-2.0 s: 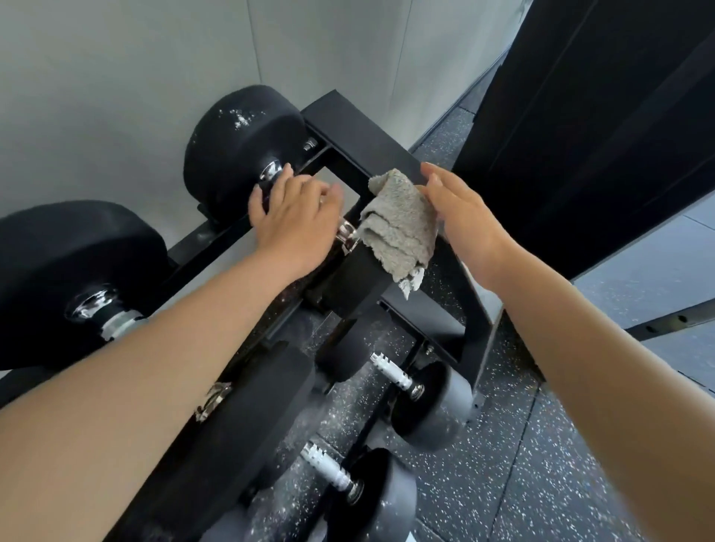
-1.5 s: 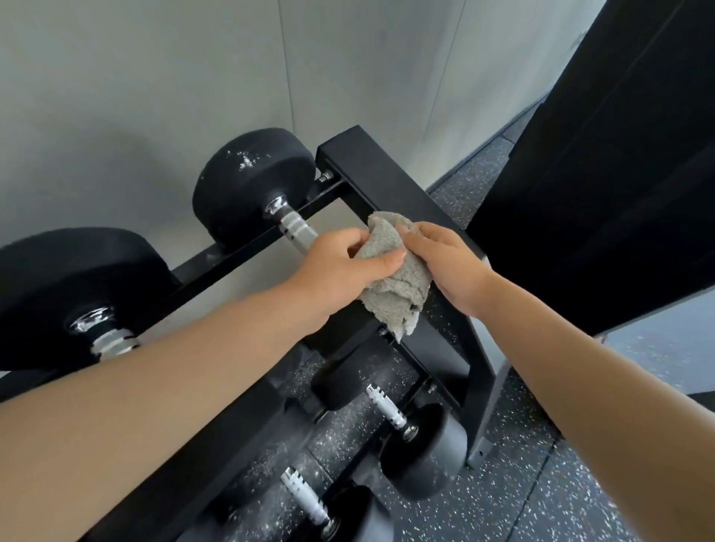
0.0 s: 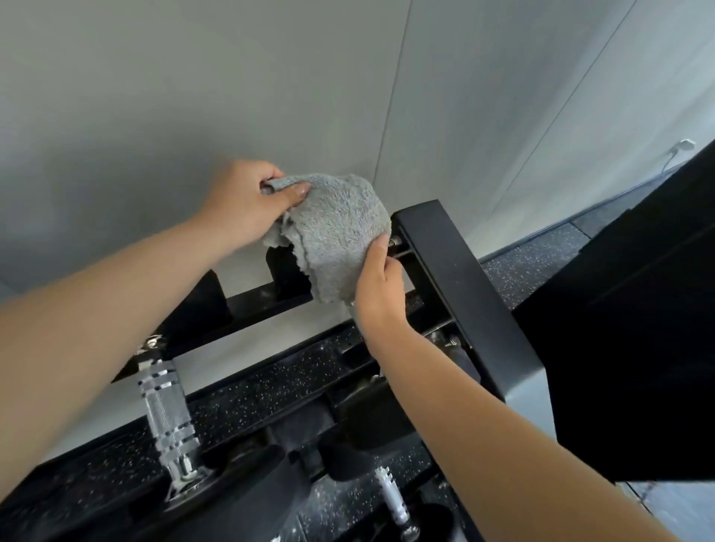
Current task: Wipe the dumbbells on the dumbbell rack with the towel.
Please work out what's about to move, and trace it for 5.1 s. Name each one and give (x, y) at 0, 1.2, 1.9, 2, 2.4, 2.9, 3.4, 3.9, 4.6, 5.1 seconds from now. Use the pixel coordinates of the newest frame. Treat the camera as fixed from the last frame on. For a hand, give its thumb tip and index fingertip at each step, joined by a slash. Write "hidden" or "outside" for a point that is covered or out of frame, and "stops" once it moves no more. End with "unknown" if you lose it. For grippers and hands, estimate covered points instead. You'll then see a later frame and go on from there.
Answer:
gray towel: (333, 229) (378, 247) (356, 253) (361, 257) (355, 249) (357, 260) (340, 248) (359, 250) (353, 248) (330, 256)
left hand: (308, 185)/(296, 195) (403, 206)/(386, 216) (376, 202)/(389, 202) (385, 205)/(391, 211) (373, 207)/(385, 205) (392, 201)/(388, 210) (327, 218)/(335, 201) (376, 209)/(390, 202) (378, 218)/(381, 218) (320, 196)/(325, 169)
right hand: (383, 234)/(372, 250) (415, 203)/(389, 230) (426, 207)/(385, 221) (423, 213)/(400, 221) (425, 216)/(394, 224) (424, 209)/(403, 216) (417, 220)/(389, 219) (415, 218)/(388, 221) (413, 219)/(374, 229) (392, 204)/(384, 224)

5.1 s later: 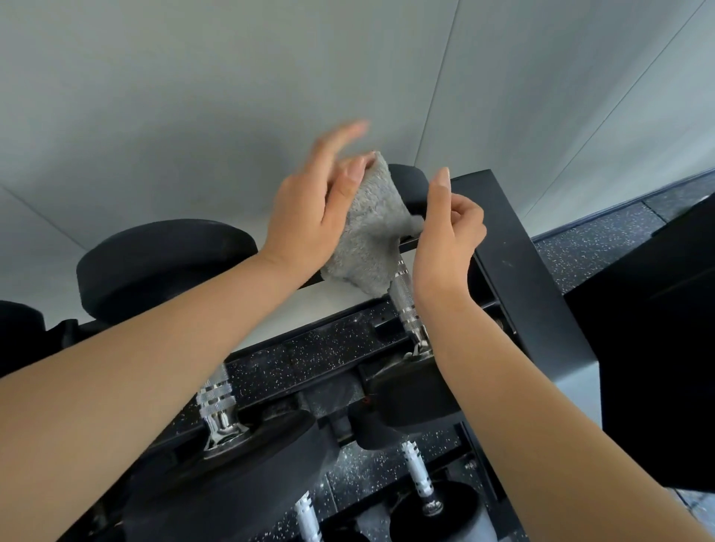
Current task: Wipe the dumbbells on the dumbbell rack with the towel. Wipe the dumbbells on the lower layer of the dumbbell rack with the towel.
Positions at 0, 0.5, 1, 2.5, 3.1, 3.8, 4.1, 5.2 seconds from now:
gray towel: (369, 227) (360, 225) (347, 269) hidden hidden hidden hidden hidden
left hand: (362, 160)/(368, 130) (345, 168)/(319, 178) (303, 208)/(292, 246) unknown
right hand: (440, 171)/(429, 194) (353, 221)/(386, 222) (376, 233)/(382, 258) unknown

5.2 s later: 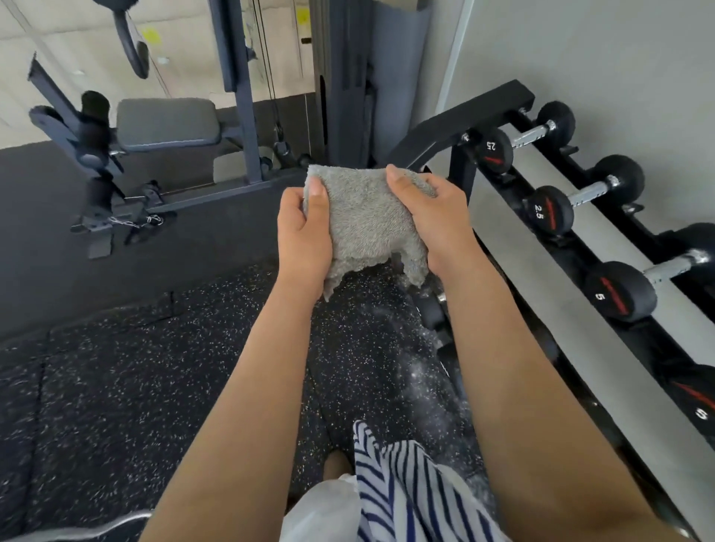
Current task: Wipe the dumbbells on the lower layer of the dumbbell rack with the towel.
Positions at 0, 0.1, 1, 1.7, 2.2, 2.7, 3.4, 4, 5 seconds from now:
gray towel: (368, 224) (362, 216) (360, 61) (395, 79) (405, 198) (401, 235) (394, 241) stops
left hand: (315, 177)/(322, 204) (313, 173)/(319, 198) (335, 23)/(335, 43) (392, 43)/(385, 57) (409, 173)/(403, 180) (402, 215)/(399, 220) (394, 229)/(400, 224) (396, 227)/(399, 228) (400, 230)/(402, 236)
right hand: (387, 171)/(390, 191) (381, 167)/(384, 185) (382, 29)/(383, 46) (418, 64)/(417, 78) (422, 194)/(420, 202) (414, 233)/(413, 238) (409, 240)/(418, 236) (402, 229)/(410, 236) (398, 232)/(406, 236)

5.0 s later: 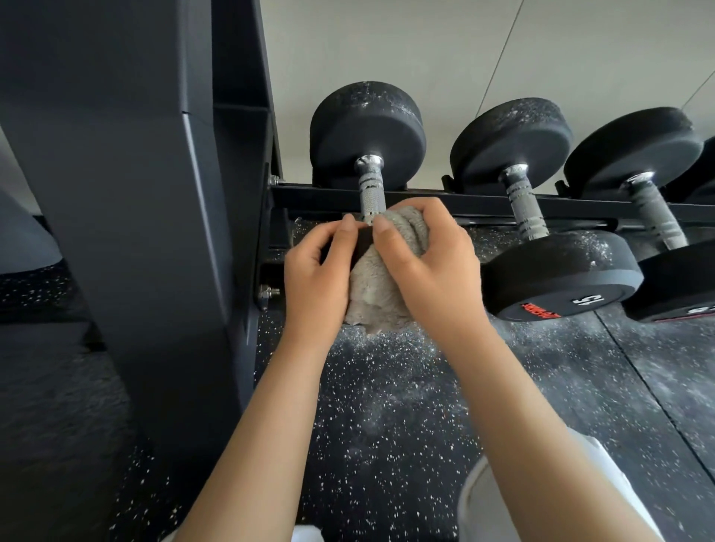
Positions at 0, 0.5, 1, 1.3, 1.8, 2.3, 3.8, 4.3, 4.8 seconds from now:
gray towel: (382, 274) (432, 283) (391, 270) (436, 281) (384, 275) (433, 277) (369, 272) (363, 274) (364, 277)
left hand: (348, 218)/(370, 227) (351, 222)/(365, 236) (348, 222)/(367, 229) (348, 223)/(367, 229) (350, 219)/(370, 228) (347, 219)/(362, 239) (308, 227)/(322, 217) (288, 226)/(308, 212) (277, 218)/(299, 204)
right hand: (379, 214)/(388, 212) (445, 232)/(431, 240) (397, 212)/(401, 233) (445, 228)/(425, 232) (365, 215)/(382, 231) (435, 219)/(423, 239) (348, 220)/(373, 224) (326, 220)/(355, 226) (313, 235)/(339, 240)

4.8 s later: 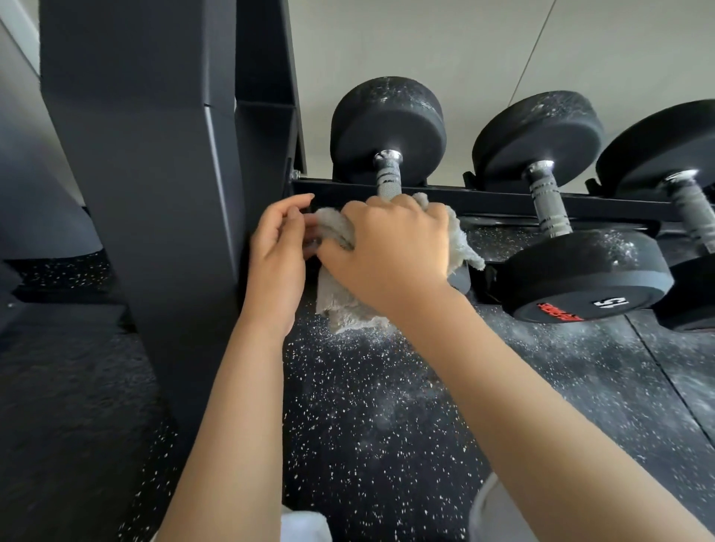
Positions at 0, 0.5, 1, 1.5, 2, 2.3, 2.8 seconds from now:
gray towel: (374, 268) (429, 252) (426, 188) (396, 190) (388, 190) (392, 202) (394, 201)
left hand: (293, 209)/(314, 196) (352, 204)/(368, 191) (369, 144)/(369, 165) (396, 175)/(383, 162) (355, 156)/(356, 147) (347, 156)/(349, 143) (355, 156)/(357, 147)
right hand: (326, 226)/(351, 232) (434, 200)/(427, 233) (444, 124)/(434, 162) (400, 149)/(412, 161) (391, 141)/(411, 168) (386, 166)/(411, 178) (384, 163)/(412, 179)

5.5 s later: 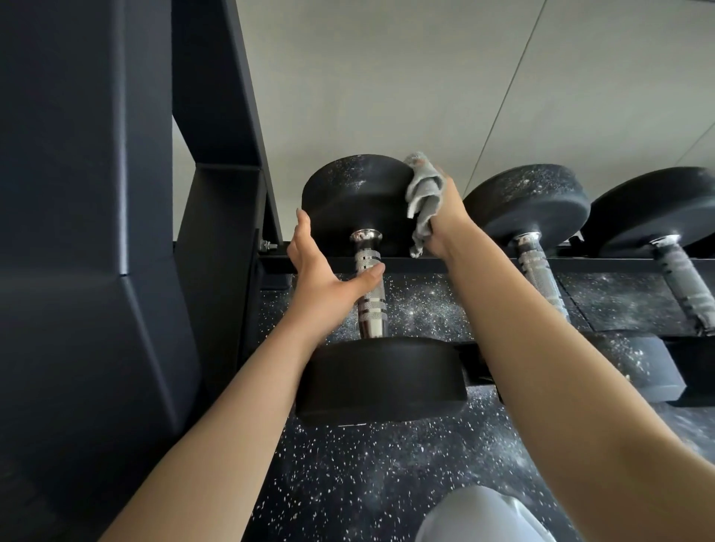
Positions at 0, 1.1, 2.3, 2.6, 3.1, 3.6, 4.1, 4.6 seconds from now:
gray towel: (423, 201) (444, 194) (340, 183) (380, 179) (306, 209) (355, 180) (318, 202) (374, 173)
left hand: (379, 265)/(302, 206) (381, 266)/(306, 206) (380, 267)/(305, 207) (383, 267)/(301, 208) (387, 267)/(340, 228) (382, 266)/(296, 213) (385, 265)/(329, 226) (381, 257)/(295, 201)
right hand: (418, 175)/(401, 178) (415, 231)/(419, 216) (309, 153)/(334, 168) (362, 146)/(364, 163) (291, 187)/(305, 196) (328, 153)/(341, 170) (294, 181)/(314, 189) (360, 136)/(381, 164)

